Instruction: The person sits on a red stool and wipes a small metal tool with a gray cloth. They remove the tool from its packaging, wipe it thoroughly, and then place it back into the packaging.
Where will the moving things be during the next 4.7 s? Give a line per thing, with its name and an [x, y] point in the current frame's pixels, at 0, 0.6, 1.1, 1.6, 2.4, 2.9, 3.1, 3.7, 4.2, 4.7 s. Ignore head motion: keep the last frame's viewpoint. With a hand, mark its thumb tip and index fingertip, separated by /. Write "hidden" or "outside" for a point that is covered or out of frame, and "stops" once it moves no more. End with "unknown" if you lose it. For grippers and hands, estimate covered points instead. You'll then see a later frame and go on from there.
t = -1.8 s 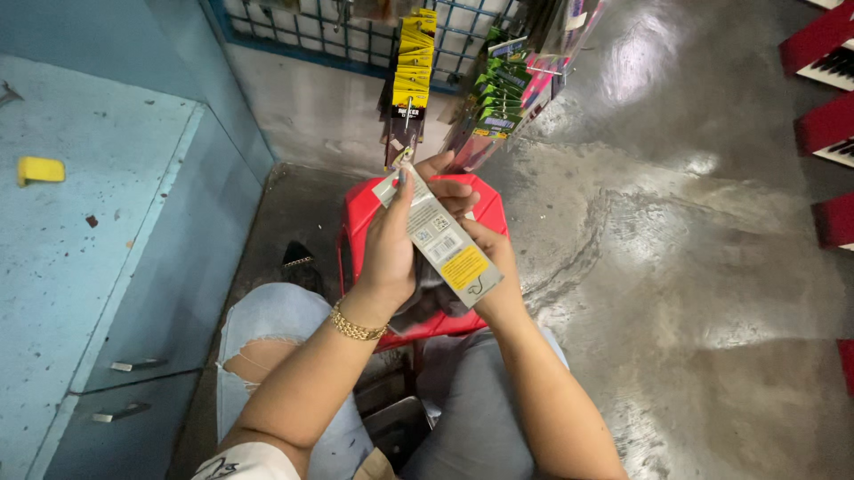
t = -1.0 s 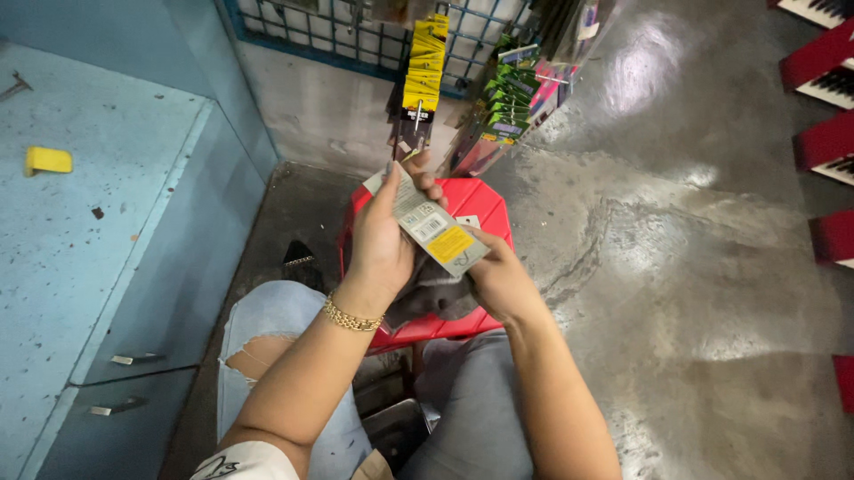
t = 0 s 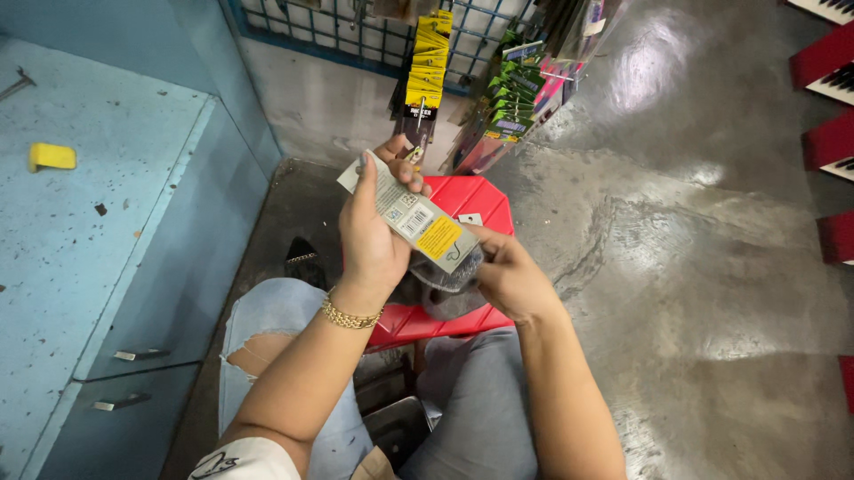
silver fishing lure packet with yellow label: [408, 213] [399, 217] [387, 214] [384, 212] [458, 217] [447, 172] [424, 141] [475, 180] [501, 214] [498, 211]
gray cloth: [443, 283] [438, 284] [439, 283] [441, 282] [452, 281] [459, 271] [470, 266] [518, 257] [495, 263] [503, 257]
left hand: [366, 165]/[401, 149] [342, 179]/[376, 156] [332, 176]/[363, 155] [331, 173]/[360, 154] [462, 262]/[481, 193] [459, 220]/[456, 158] [432, 193]/[414, 134] [470, 241]/[453, 195] [483, 264]/[487, 225] [484, 267]/[487, 225]
right hand: [445, 271]/[435, 238] [436, 271]/[440, 237] [446, 277]/[432, 231] [456, 280]/[434, 234] [494, 241]/[482, 231] [495, 242]/[488, 226] [500, 233]/[490, 230] [537, 215]/[529, 201] [517, 246]/[520, 231] [501, 234]/[511, 220]

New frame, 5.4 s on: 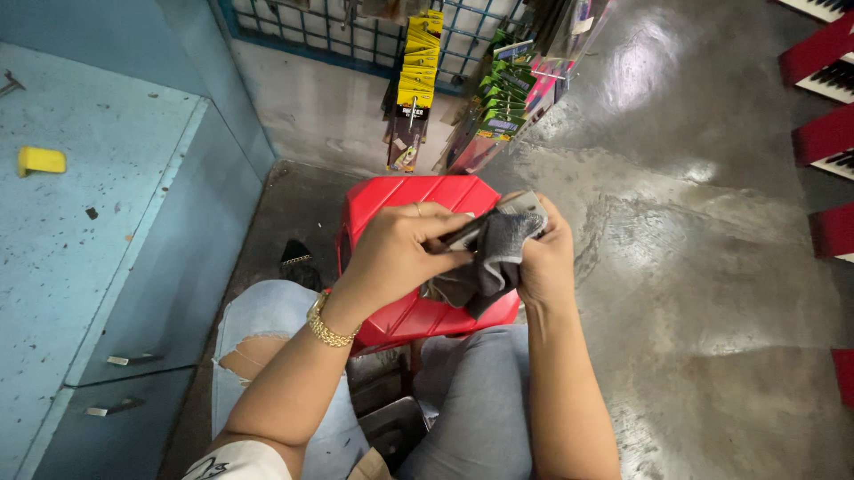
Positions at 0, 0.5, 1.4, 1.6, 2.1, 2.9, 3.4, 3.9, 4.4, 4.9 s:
silver fishing lure packet with yellow label: [486, 221] [485, 219] [478, 228] [477, 212] [597, 80] [581, 50] [575, 20] stops
gray cloth: [494, 259] [493, 259] [514, 239] [516, 238] [498, 241] [502, 245] [501, 244] [498, 242] [475, 239] [436, 215]
left hand: [473, 265]/[475, 227] [471, 260]/[474, 223] [473, 254]/[474, 236] [453, 233]/[457, 221] [578, 115]/[572, 92] [579, 41]/[577, 34] outside/[555, 32] [462, 126]/[468, 163] [475, 201]/[478, 175] [403, 156]/[392, 135]
right hand: [488, 231]/[502, 216] [476, 232]/[494, 220] [542, 211]/[533, 211] [560, 208]/[545, 209] [534, 202]/[524, 200] [537, 206]/[518, 211] [543, 205]/[523, 205] [542, 194]/[536, 194] [481, 233]/[496, 185] [493, 244]/[481, 219]

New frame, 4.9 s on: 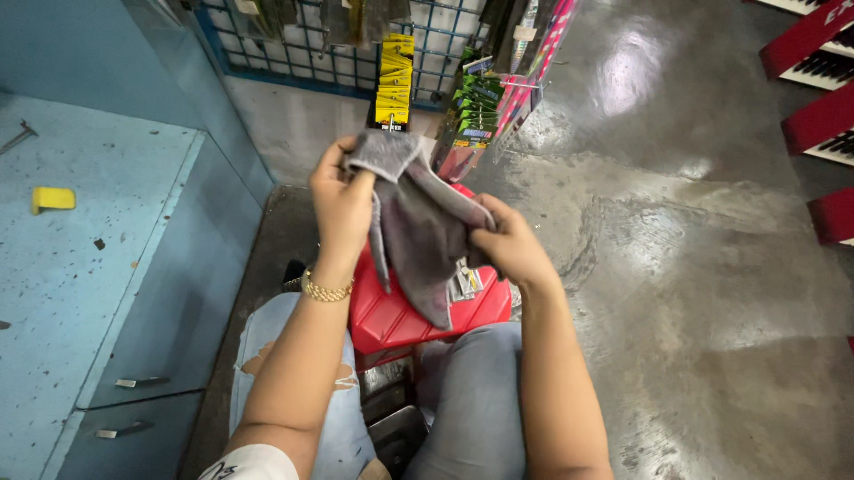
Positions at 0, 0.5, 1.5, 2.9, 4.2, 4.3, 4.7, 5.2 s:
gray cloth: [416, 220] [528, 233] [560, 225] [537, 217] [475, 255] [476, 259] [482, 276] [472, 270]
gold fishing lure packet: hidden hidden [464, 225] [457, 216] [463, 207] [462, 213] [460, 220] [471, 210]
left hand: [380, 166]/[368, 148] [444, 278]/[442, 279] [471, 243]/[458, 237] [444, 220]/[448, 196] [448, 228]/[454, 212] [445, 229]/[453, 214] [445, 218]/[448, 201] [451, 217]/[460, 213]
right hand: [475, 245]/[462, 222] [580, 231]/[591, 184] [606, 212]/[633, 198] [566, 207]/[546, 181] [458, 245]/[474, 220] [459, 245]/[476, 225] [474, 244]/[479, 238] [460, 242]/[480, 232]

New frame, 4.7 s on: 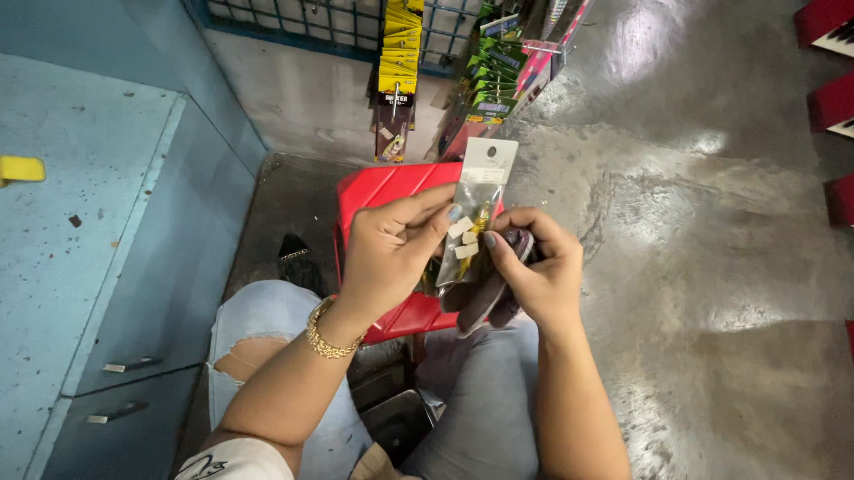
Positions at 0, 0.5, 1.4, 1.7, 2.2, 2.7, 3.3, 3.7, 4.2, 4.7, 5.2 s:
gray cloth: [496, 280] [486, 273] [490, 277] [497, 268] [497, 268] [494, 279] [499, 280] [484, 295] [490, 283] [488, 290] [483, 292]
gold fishing lure packet: [475, 217] [488, 206] [495, 206] [502, 212] [506, 212] [508, 213] [519, 224] [504, 217] [522, 234] [522, 237] [517, 230]
left hand: [459, 218]/[463, 197] [467, 216]/[476, 210] [466, 240]/[479, 228] [468, 243]/[483, 233] [471, 243]/[484, 233] [472, 248]/[488, 240] [481, 259]/[494, 254] [468, 254]/[472, 241] [487, 263]/[503, 252] [479, 269]/[503, 258] [473, 260]/[501, 251]
right hand: [489, 243]/[495, 237] [473, 241]/[497, 231] [502, 239]/[505, 236] [485, 249]/[505, 242] [490, 248]/[509, 241] [500, 250]/[516, 247] [507, 263]/[525, 244] [497, 261]/[507, 246] [498, 267]/[494, 245] [498, 274]/[490, 261] [491, 267]/[487, 258]

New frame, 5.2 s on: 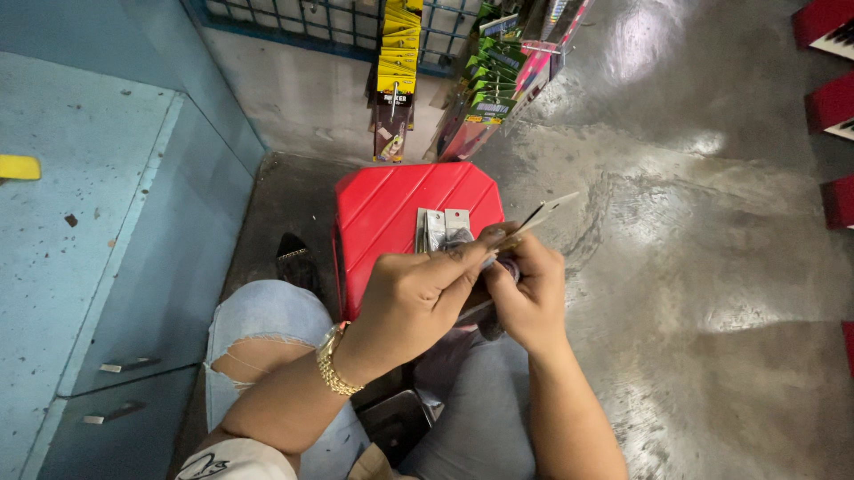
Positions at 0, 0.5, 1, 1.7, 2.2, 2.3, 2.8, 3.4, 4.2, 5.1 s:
gold fishing lure packet: [518, 232] [516, 232] [517, 233] [512, 227] [514, 227] [515, 227] [511, 227] [497, 224] [466, 241] [444, 228]
left hand: [474, 262]/[502, 253] [469, 266]/[498, 257] [477, 258]/[504, 250] [473, 255]/[498, 250] [472, 257]/[491, 245] [476, 258]/[495, 244] [479, 261]/[490, 247] [488, 253]/[476, 245] [505, 248]/[473, 266] [484, 252]/[487, 225]
right hand: [491, 268]/[488, 259] [495, 264]/[482, 255] [497, 263]/[481, 251] [500, 263]/[484, 245] [506, 267]/[492, 239] [506, 264]/[492, 231] [509, 265]/[492, 239] [503, 258]/[473, 224] [507, 271]/[478, 245] [510, 250]/[516, 246]

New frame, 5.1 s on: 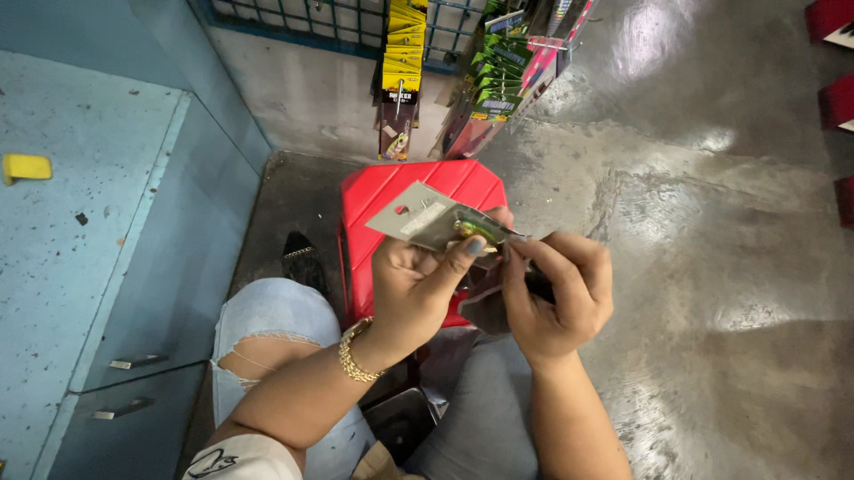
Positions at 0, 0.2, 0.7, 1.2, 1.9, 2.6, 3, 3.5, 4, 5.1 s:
gray cloth: [494, 299] [493, 298] [483, 296] [486, 297] [489, 290] [488, 295] [497, 273] [482, 293] stops
gold fishing lure packet: [447, 227] [452, 226] [448, 232] [451, 228] [446, 233] [485, 232] [488, 223] [491, 223] [488, 221] [463, 212]
left hand: [488, 250]/[491, 224] [488, 254]/[488, 223] [490, 255]/[486, 226] [480, 258]/[460, 232] [486, 248]/[468, 226] [476, 264]/[473, 247] [477, 258]/[475, 236] [479, 256]/[482, 232] [475, 252]/[477, 228] [453, 245]/[454, 222]
right hand: [514, 248]/[520, 244] [515, 252]/[519, 252] [502, 255]/[504, 254] [488, 267]/[502, 266] [472, 254]/[493, 244] [483, 269]/[503, 223] [479, 271]/[498, 228] [484, 265]/[500, 264] [479, 266]/[494, 262] [469, 258]/[494, 201]

